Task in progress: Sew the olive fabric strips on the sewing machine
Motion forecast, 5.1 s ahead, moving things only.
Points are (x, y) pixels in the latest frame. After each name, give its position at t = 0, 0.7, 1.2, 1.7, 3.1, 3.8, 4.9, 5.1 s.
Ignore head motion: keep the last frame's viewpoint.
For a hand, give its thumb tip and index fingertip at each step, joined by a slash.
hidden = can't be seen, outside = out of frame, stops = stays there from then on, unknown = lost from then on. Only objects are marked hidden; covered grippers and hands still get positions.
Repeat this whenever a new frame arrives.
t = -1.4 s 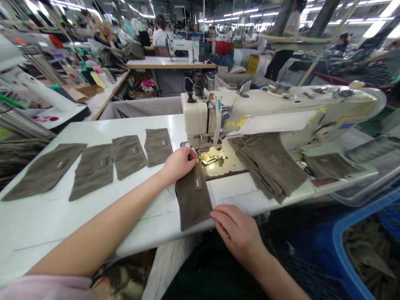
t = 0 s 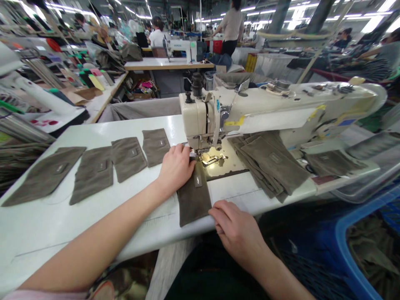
olive fabric strip: (194, 193) (192, 182) (191, 176) (189, 166) (182, 147) (180, 141) (157, 149) (157, 149)
olive fabric strip: hidden hidden (272, 157) (274, 161) (259, 220) (232, 228) (194, 201) (195, 199)
left hand: (193, 160)/(191, 156) (205, 223)/(210, 211) (204, 212)/(208, 200) (202, 199)/(206, 190) (198, 168)/(200, 164) (193, 166)/(197, 159) (193, 162)/(194, 166) (196, 161)/(194, 164)
right hand: (223, 221)/(208, 216) (261, 179)/(254, 171) (278, 160)/(284, 157) (295, 158)/(297, 161) (282, 211)/(287, 216) (256, 222)/(255, 226) (216, 217)/(212, 213) (215, 217)/(211, 214)

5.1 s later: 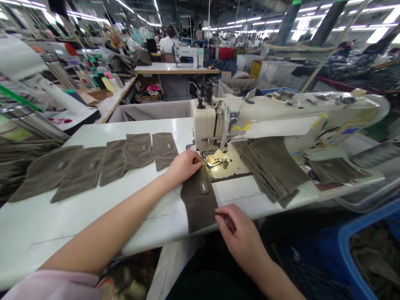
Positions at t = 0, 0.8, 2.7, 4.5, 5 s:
olive fabric strip: (199, 198) (200, 195) (197, 175) (191, 148) (189, 145)
olive fabric strip: hidden hidden (275, 163) hidden (300, 252)
left hand: (201, 163)/(199, 165) (200, 160)/(198, 164) (208, 212)/(214, 203) (204, 173)/(205, 169) (203, 168)/(205, 166)
right hand: (219, 217)/(215, 214) (229, 219)/(216, 219) (299, 171)/(300, 172) unknown

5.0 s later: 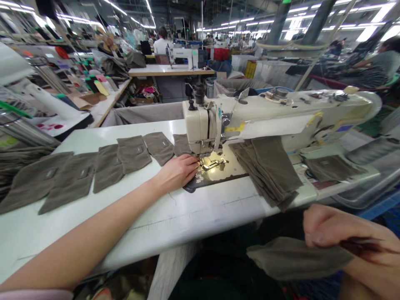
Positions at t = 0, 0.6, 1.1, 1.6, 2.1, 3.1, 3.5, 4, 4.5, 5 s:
olive fabric strip: (183, 148) (171, 145) (169, 150) (169, 150) (169, 150) (169, 150) (169, 150) (170, 145) (167, 148) (167, 148)
olive fabric strip: (299, 259) (214, 225) (202, 224) (198, 201) (195, 203) (196, 200) (195, 196) (194, 194) (195, 186) (194, 182)
left hand: (199, 171)/(201, 169) (180, 169)/(186, 163) (204, 184)/(202, 185) (196, 163)/(195, 167) (196, 165)/(194, 168) (197, 163)/(194, 166) (197, 162)/(193, 165) (177, 157)/(177, 156) (202, 232)/(212, 219) (202, 225)/(209, 213)
right hand: (328, 247)/(318, 246) (219, 194)/(220, 194) (205, 191)/(205, 191) (220, 217)/(217, 209) (223, 225)/(210, 223) (222, 223)/(213, 226) (219, 220)/(213, 224) (219, 223)/(212, 222) (223, 228)/(211, 221) (219, 218)/(211, 215)

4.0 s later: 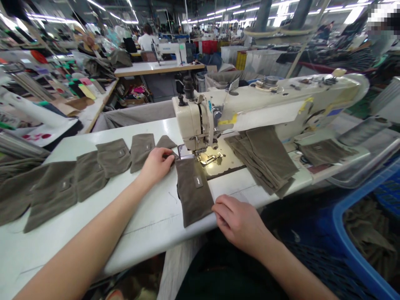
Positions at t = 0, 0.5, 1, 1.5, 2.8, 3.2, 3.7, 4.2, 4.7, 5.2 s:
olive fabric strip: (165, 144) (162, 147) (162, 147) (162, 147) (162, 147) (162, 147) (162, 147) (162, 147) (160, 174) (170, 159)
olive fabric strip: (194, 191) (194, 182) (193, 178) (190, 170) (182, 150) (180, 144) (175, 142) (163, 184) (70, 281) (65, 298)
left hand: (173, 156)/(173, 155) (204, 226)/(214, 213) (204, 219)/(210, 207) (204, 207)/(208, 197) (196, 177)/(199, 171) (195, 170)/(197, 165) (193, 169)/(197, 163) (180, 214)/(191, 197) (103, 244)/(123, 228) (141, 171)/(142, 172)
right hand: (221, 215)/(214, 215) (225, 220)/(213, 214) (220, 211)/(212, 209) (216, 200)/(209, 199) (210, 183)/(204, 178) (210, 182)/(204, 178) (215, 184)/(205, 179) (212, 190)/(199, 186) (177, 176)/(167, 175) (180, 164)/(176, 156)

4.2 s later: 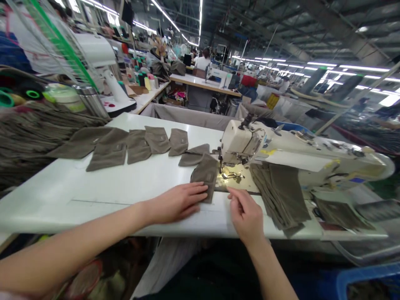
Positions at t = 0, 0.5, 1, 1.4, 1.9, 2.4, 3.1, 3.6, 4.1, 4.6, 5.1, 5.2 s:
olive fabric strip: (178, 142) (178, 142) (178, 142) (178, 142) (178, 142) (178, 142) (178, 142) (178, 142) (176, 137) (172, 169) (159, 202) (159, 202)
olive fabric strip: (193, 155) (185, 168) (200, 159) (177, 179) (168, 194) (149, 184) (149, 184) (165, 196) (162, 202) (162, 202) hidden hidden
olive fabric strip: (205, 176) (146, 211) (141, 221) (141, 221) (141, 221) (141, 221) (141, 221) hidden hidden hidden hidden hidden
left hand: (200, 207)/(211, 197) (146, 201)/(159, 197) (179, 160)/(179, 160) (137, 193)/(141, 174) (136, 207)/(135, 204) (128, 212)/(118, 191) (126, 215)/(110, 188) (136, 210)/(133, 195) (180, 153)/(180, 157) (153, 197)/(154, 200) (156, 167)/(161, 166) (157, 161)/(162, 161)
right hand: (235, 198)/(225, 190) (203, 175)/(195, 171) (215, 166)/(212, 160) (197, 168)/(203, 165) (187, 177)/(194, 182) (166, 158)/(168, 158) (170, 150)/(172, 151) (180, 159)/(184, 161) (177, 130)/(182, 127) (186, 148)/(185, 151) (162, 136)/(166, 134) (154, 133)/(157, 129)

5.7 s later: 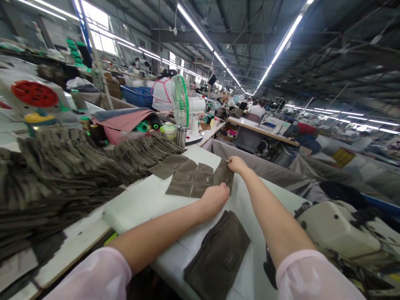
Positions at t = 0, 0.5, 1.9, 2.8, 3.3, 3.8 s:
olive fabric strip: (167, 166) (167, 166) (173, 166) (228, 251) (234, 230) (240, 202)
olive fabric strip: (223, 175) (219, 255) hidden hidden hidden hidden
left hand: (223, 195)/(224, 194) (199, 202)/(202, 204) (166, 169)/(159, 177) (217, 255)/(218, 235) unknown
right hand: (223, 162)/(225, 160) (204, 168)/(206, 164) (184, 156)/(187, 155) (249, 230)/(249, 230) outside outside

